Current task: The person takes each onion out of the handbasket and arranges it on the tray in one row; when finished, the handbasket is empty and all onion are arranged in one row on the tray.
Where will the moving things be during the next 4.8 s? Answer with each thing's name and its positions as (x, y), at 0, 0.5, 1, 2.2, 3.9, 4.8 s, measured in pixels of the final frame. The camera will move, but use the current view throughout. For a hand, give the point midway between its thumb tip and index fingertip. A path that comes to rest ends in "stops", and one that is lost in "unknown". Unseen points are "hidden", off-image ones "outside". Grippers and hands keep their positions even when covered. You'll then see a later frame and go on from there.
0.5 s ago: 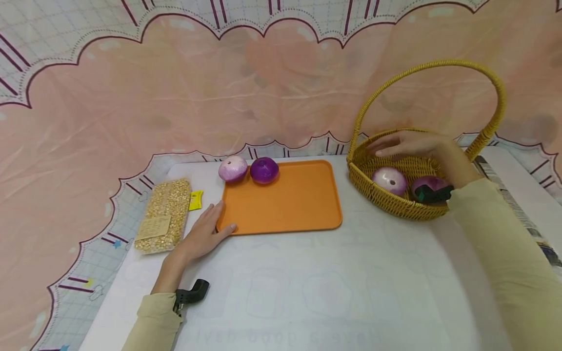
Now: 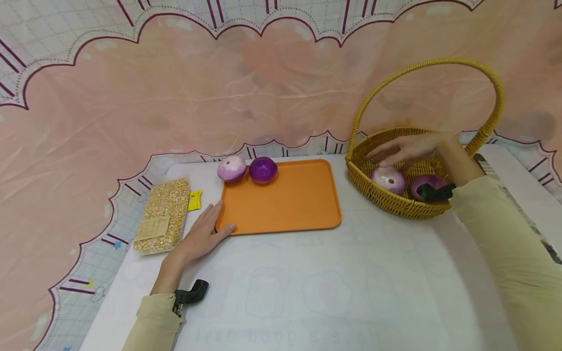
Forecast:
pale white-and-purple onion: (388, 180) (388, 180) (388, 181) (392, 158) (374, 160) (321, 169)
right hand: (369, 163) (371, 174) (372, 179) (376, 155) (358, 156) (307, 162)

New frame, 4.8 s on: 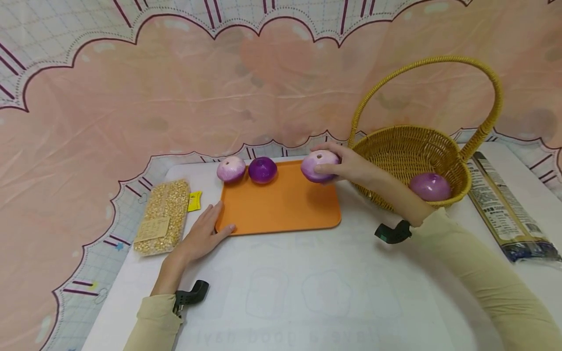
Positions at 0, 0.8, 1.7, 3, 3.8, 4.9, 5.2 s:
pale white-and-purple onion: (321, 167) (301, 157) (292, 162) (286, 164) stops
right hand: (306, 160) (292, 150) (280, 155) (274, 158) (277, 141) (288, 137) (297, 143)

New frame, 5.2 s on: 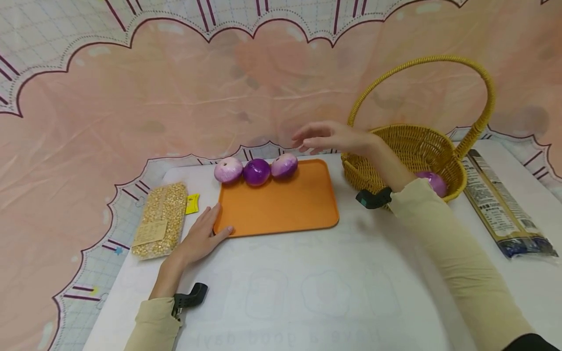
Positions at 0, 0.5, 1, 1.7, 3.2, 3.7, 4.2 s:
light purple onion: (429, 184) (429, 184) (429, 184) (429, 184) (416, 188) (406, 184) (400, 171)
right hand: (293, 143) (324, 149) (358, 143) (389, 162) (393, 184) (384, 184) (380, 166)

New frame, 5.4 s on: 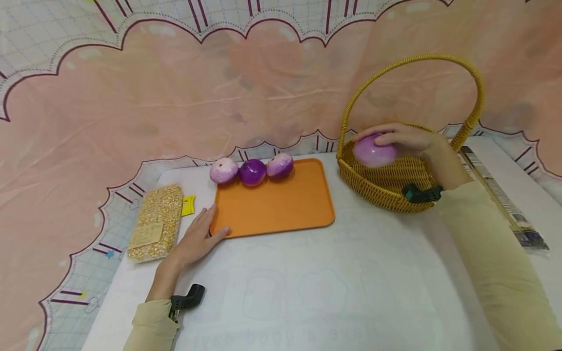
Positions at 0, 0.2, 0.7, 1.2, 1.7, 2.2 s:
light purple onion: (375, 150) (366, 160) (334, 170) (314, 163) (309, 163) (306, 163)
right hand: (356, 141) (346, 152) (314, 160) (302, 151) (299, 150) (297, 150)

